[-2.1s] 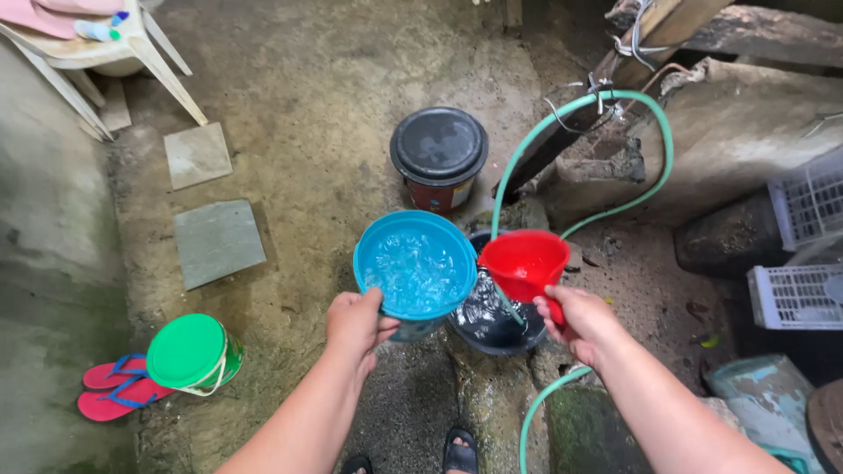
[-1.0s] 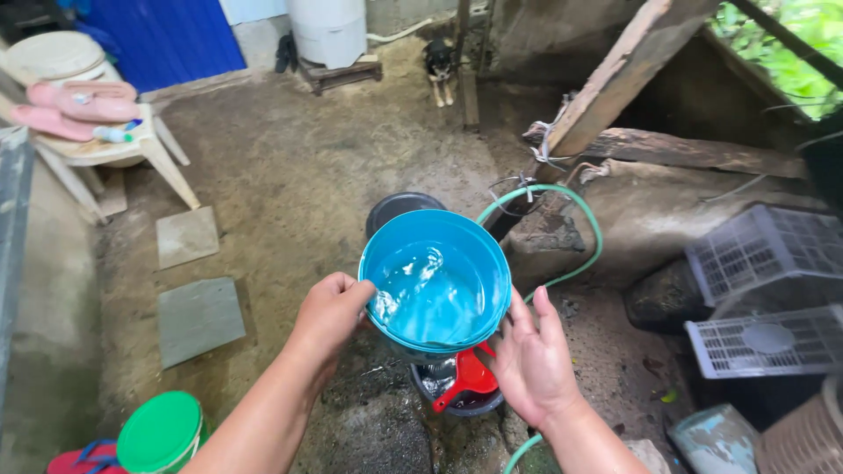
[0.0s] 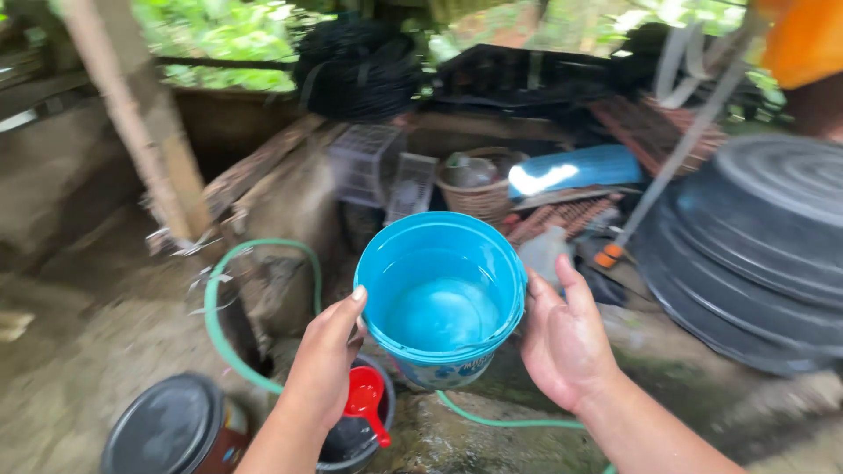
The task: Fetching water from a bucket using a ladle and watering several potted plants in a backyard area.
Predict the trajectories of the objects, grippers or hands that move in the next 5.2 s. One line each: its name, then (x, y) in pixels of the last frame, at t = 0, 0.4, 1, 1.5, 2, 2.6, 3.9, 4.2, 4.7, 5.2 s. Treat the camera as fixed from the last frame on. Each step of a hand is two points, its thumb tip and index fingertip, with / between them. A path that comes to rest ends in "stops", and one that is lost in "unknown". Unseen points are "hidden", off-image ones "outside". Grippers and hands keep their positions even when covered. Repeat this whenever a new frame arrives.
blue plastic cookie tub: (440, 295) (567, 259) outside outside outside outside outside outside outside outside
left hand: (355, 295)/(362, 323) (484, 220)/(473, 246) outside outside outside outside outside outside outside outside
right hand: (566, 255)/(496, 253) (721, 281)/(637, 256) outside outside outside outside outside outside unknown

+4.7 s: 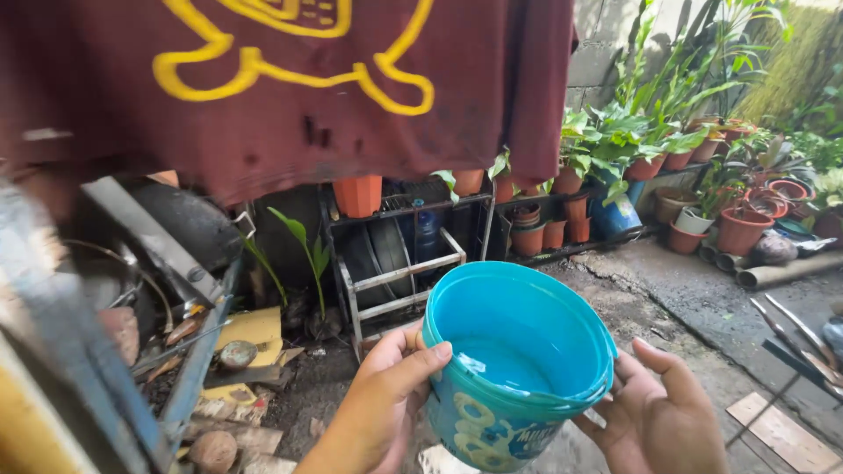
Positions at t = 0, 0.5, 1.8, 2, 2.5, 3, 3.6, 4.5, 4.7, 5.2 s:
blue plastic cookie tub: (516, 361) (554, 281) (548, 194) (562, 190) (595, 176) (620, 168) (634, 148) (628, 127) (648, 140) (681, 140)
left hand: (443, 347)/(441, 343) (499, 268)/(495, 269) (509, 176)/(508, 181) (526, 173)/(523, 178) (558, 170)/(556, 174) (566, 149)/(566, 160) (556, 106)/(561, 118) (572, 100)/(572, 111) (582, 101)/(582, 112) (603, 102)/(602, 113)
right hand: (641, 341)/(579, 336) (640, 278)/(610, 280) (590, 188)/(584, 195) (602, 187)/(592, 196) (632, 171)/(625, 176) (653, 156)/(650, 160) (660, 129)/(663, 136) (649, 104)/(649, 108) (671, 116)/(674, 122) (682, 116)/(686, 117)

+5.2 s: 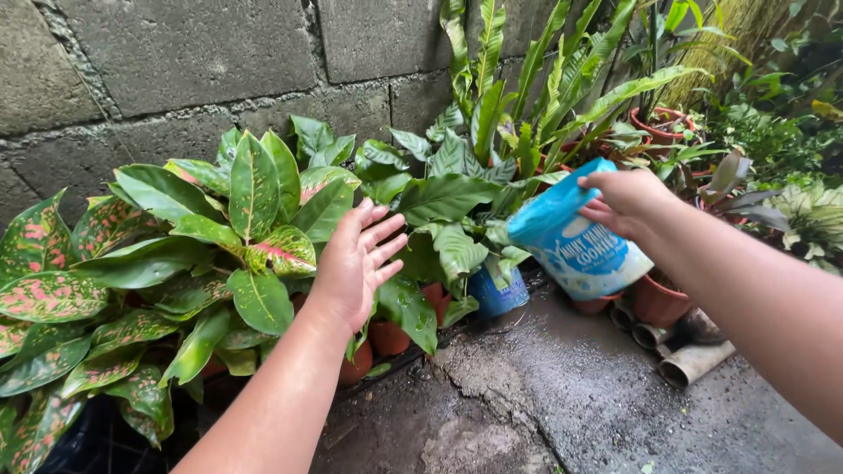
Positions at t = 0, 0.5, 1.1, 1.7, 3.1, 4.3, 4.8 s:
blue plastic cookie tub: (578, 233) (557, 145) (468, 241) (393, 151) (287, 133) (456, 208) (426, 12)
left hand: (361, 206)/(388, 208) (304, 206)/(332, 206) (74, 274)/(162, 249) outside/(63, 277) outside/(6, 323) outside/(84, 318) outside/(75, 312)
right hand: (582, 181)/(591, 180) (580, 96)/(591, 102) (488, 182)/(496, 184) (353, 136)/(373, 139) (234, 128)/(262, 134) (436, 180)/(460, 186) (347, 44)/(377, 36)

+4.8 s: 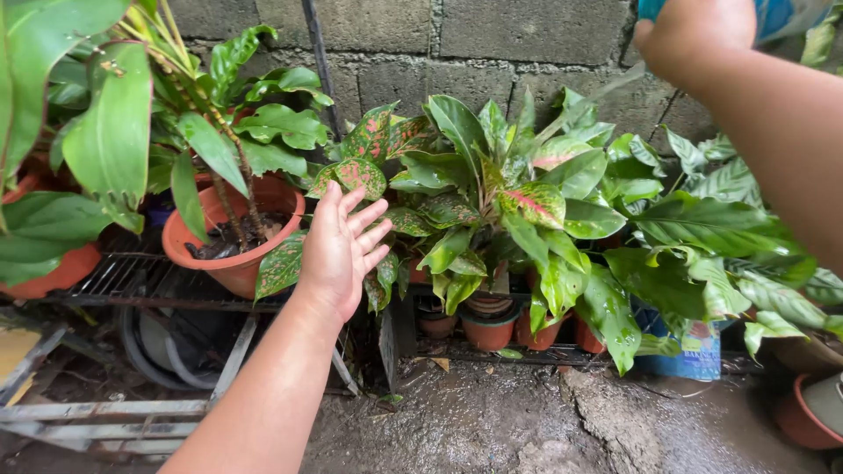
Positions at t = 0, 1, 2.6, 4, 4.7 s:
blue plastic cookie tub: (751, 13) (504, 282) outside hidden hidden
left hand: (331, 187)/(361, 189) (329, 298)/(379, 291) unknown
right hand: (637, 33)/(674, 30) (581, 300)/(556, 287) outside outside unknown

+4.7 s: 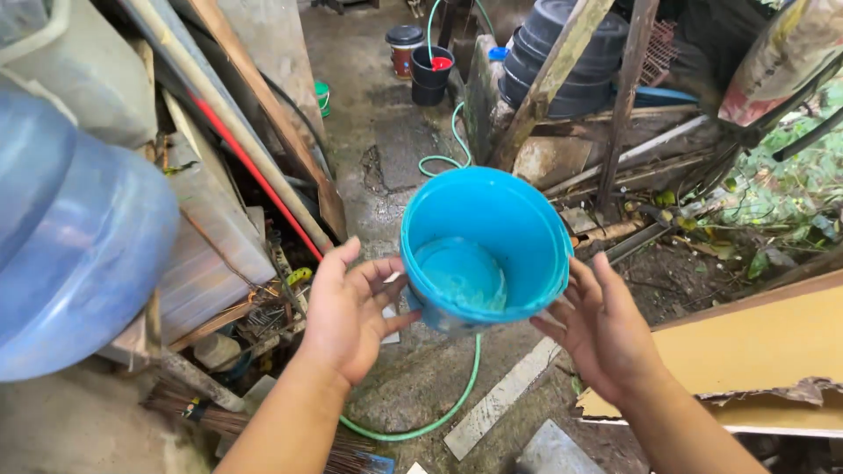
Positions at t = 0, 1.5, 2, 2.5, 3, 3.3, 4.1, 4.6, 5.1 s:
blue plastic cookie tub: (483, 250) (423, 28) outside outside outside outside outside outside outside
left hand: (349, 242)/(397, 265) (371, 19)/(373, 37) outside/(363, 11) outside outside outside outside outside outside
right hand: (598, 253)/(543, 250) (510, 10)/(474, 39) outside outside outside outside outside outside outside

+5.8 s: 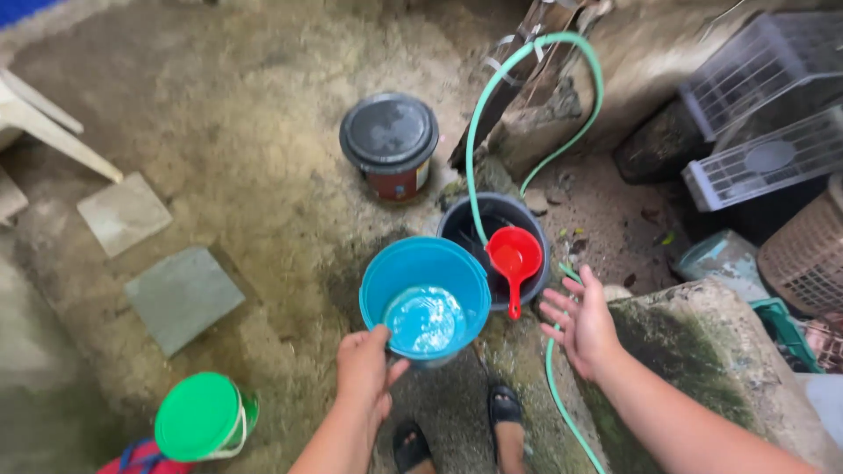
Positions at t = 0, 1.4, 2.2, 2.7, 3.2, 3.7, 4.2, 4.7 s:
blue plastic cookie tub: (424, 299) (430, 243) (429, 239) (420, 239) (412, 256) (399, 244) (394, 263) (413, 283)
red plastic ladle: (514, 257) (552, 234) (502, 197) (451, 205) (505, 216) (492, 226) (477, 202) (436, 236)
left hand: (384, 332)/(380, 337) (402, 264)/(392, 269) (407, 254)/(394, 262) (395, 260)/(387, 263) (386, 283)/(376, 287) (373, 273)/(362, 278) (371, 287)/(359, 292) (386, 308)/(380, 312)
right hand: (588, 274)/(562, 283) (558, 281)/(573, 274) (528, 247)/(536, 262) (493, 256)/(506, 258) (528, 252)/(536, 244) (514, 254)/(514, 263) (519, 256)/(521, 256) (492, 300)/(498, 288)

